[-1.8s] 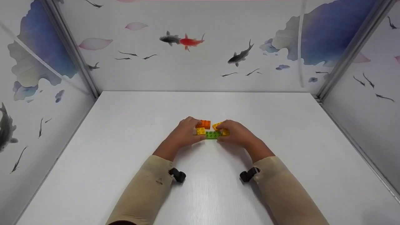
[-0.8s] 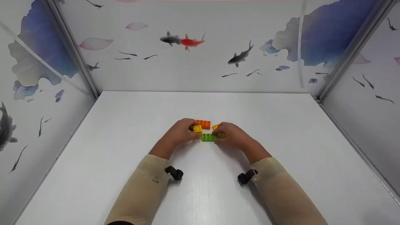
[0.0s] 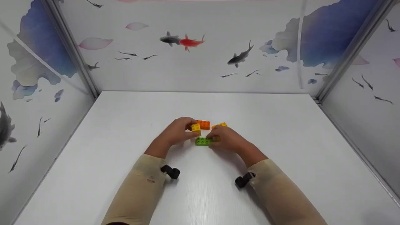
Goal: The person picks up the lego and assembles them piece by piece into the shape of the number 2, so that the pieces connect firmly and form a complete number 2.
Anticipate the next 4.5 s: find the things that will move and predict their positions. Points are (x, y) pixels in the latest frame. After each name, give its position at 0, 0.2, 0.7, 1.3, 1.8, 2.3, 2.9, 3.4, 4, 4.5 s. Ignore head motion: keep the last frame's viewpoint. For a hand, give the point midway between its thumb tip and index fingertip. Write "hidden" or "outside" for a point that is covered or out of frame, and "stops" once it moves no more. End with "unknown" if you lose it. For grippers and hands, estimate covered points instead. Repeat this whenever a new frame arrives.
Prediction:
yellow square lego brick: (196, 129) (197, 129) (199, 132) (200, 135) stops
left hand: (201, 130) (202, 131) (204, 134) (206, 138) stops
right hand: (211, 143) (211, 142) (212, 141) (213, 142) (213, 141) (213, 141) (217, 133) (213, 122) (208, 125) (211, 122)

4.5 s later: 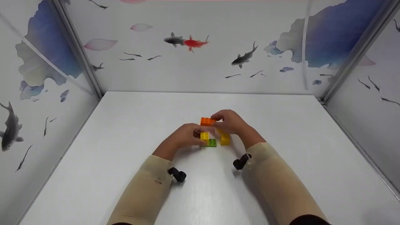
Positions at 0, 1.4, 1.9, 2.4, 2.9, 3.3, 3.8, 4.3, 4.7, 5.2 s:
orange long lego brick: (208, 122) (212, 128) (211, 131) (209, 133) stops
right hand: (214, 123) (218, 128) (217, 131) (216, 134) (215, 134) (215, 135) (215, 135) (225, 130) (232, 130) (229, 138)

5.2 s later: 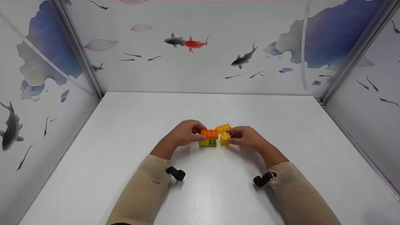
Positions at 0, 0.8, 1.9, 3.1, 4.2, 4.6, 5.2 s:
yellow square lego brick: (225, 139) (227, 127) (214, 128) stops
right hand: (229, 138) (230, 126) (218, 128) (222, 120) (228, 129) (230, 127) (232, 122)

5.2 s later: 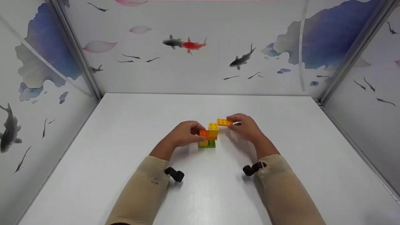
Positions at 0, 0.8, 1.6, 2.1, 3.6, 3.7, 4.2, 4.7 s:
yellow flat lego plate: (225, 122) (220, 115) (209, 123) (209, 124) (210, 125) (210, 125) (210, 123) (211, 121)
right hand: (230, 123) (225, 117) (215, 124) (215, 127) (220, 127) (220, 128) (218, 133) (219, 131)

